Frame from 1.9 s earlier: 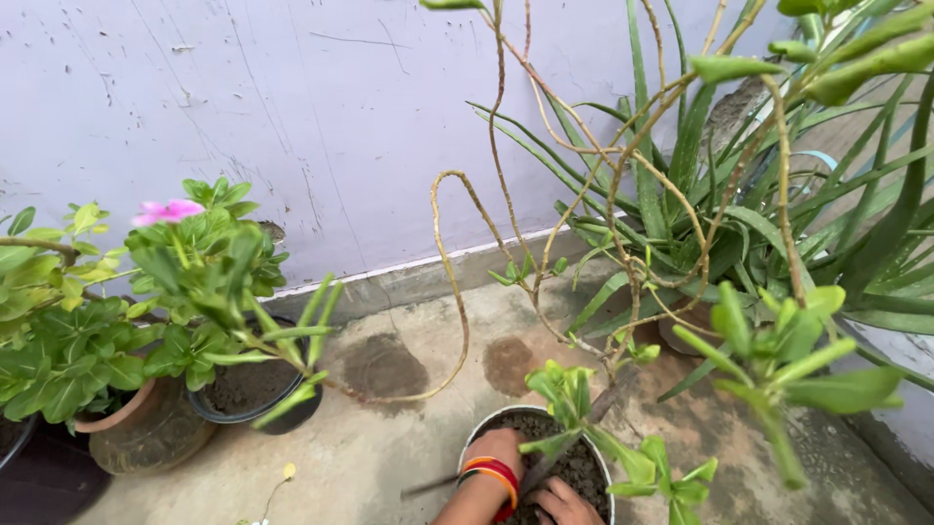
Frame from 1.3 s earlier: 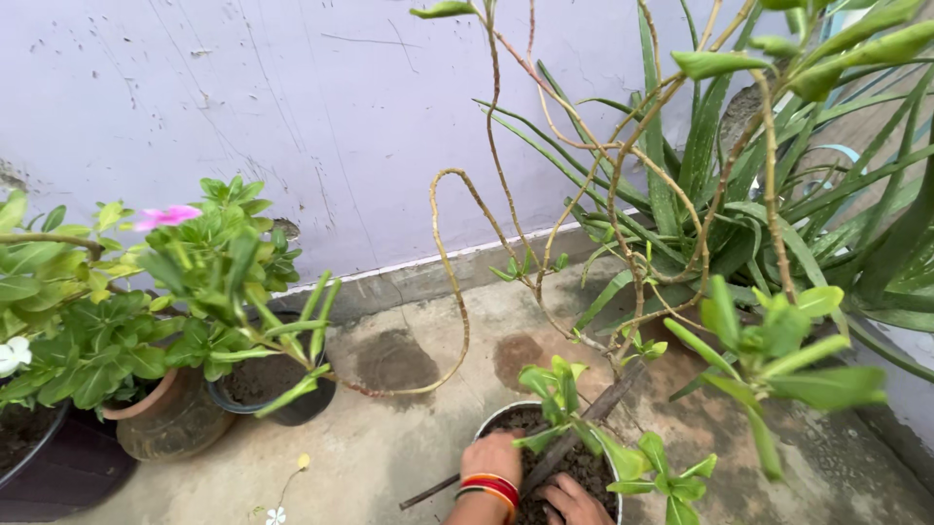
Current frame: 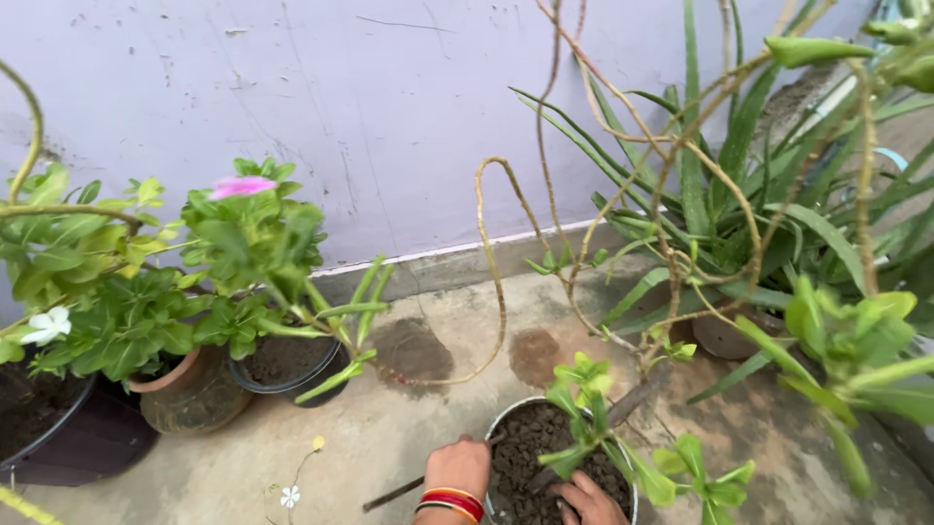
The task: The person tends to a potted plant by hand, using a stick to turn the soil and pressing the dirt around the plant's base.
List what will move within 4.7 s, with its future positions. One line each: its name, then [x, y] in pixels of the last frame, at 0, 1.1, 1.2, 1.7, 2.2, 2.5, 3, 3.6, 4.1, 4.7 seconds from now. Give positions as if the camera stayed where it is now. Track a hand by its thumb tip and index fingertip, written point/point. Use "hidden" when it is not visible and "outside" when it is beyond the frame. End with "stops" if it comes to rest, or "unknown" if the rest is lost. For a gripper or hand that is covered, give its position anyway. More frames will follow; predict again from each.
dark digging stick: [407, 489] [536, 511] [533, 514] [500, 522] [499, 521] [503, 518] stops
left hand: [476, 453]/[477, 458] outside/[517, 516] [525, 522]/[510, 508] outside outside outside outside outside stops
right hand: [566, 504]/[553, 493] [600, 484]/[590, 467] [602, 489]/[584, 468] [575, 483]/[577, 458] [581, 482]/[576, 468] [576, 489]/[577, 476] [583, 491]/[584, 485] [578, 512]/[567, 482] [584, 493]/[582, 471] [575, 501]/[568, 473]

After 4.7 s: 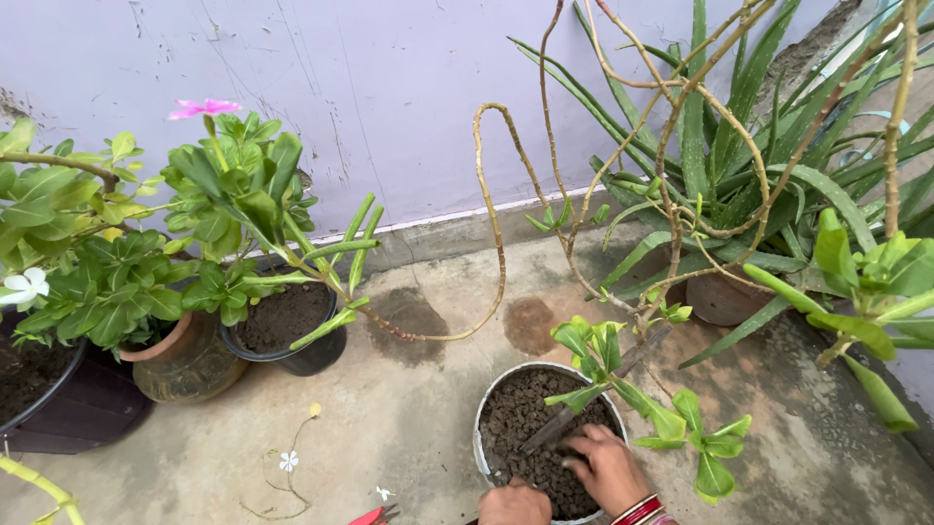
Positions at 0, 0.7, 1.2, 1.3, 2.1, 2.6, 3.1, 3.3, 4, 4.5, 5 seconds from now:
dark digging stick: [498, 475] [498, 476] [496, 478] [496, 478] [497, 477] [496, 480] [494, 482] [495, 477] [540, 475] [434, 506] [410, 427]
left hand: [526, 518]/[520, 511] [529, 513]/[524, 509] [531, 512]/[525, 506] [531, 509]/[524, 505] [527, 514]/[522, 509] [526, 511]/[523, 505] [518, 512]/[509, 511] [510, 503]/[506, 513] [531, 483]/[515, 493] [516, 513]/[511, 518] [476, 416]/[475, 424]
right hand: [570, 463]/[564, 436] [581, 439]/[587, 441] [586, 492]/[589, 469] [588, 490]/[589, 469] [588, 439]/[587, 430] [576, 446]/[576, 413] [590, 436]/[584, 413] [586, 444]/[581, 423] [583, 481]/[568, 431] [576, 468]/[559, 444] [583, 478]/[558, 450]

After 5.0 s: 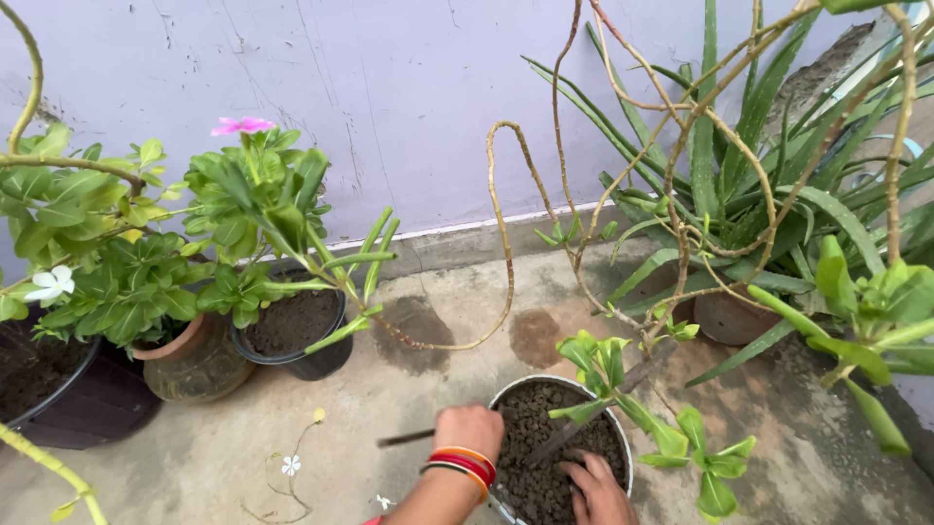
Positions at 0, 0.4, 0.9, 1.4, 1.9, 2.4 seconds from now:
dark digging stick: [417, 436] [433, 446] [414, 452] [442, 462] [410, 496] [562, 479]
left hand: [483, 428]/[482, 437] [509, 425]/[506, 435] [486, 428]/[486, 437] [507, 430]/[505, 437] [494, 505]/[491, 511] [552, 491]/[540, 487]
right hand: [589, 497]/[564, 467] [583, 487]/[559, 462] [576, 486]/[561, 467] [578, 486]/[562, 469] [609, 458]/[614, 438] [634, 461]/[618, 440]

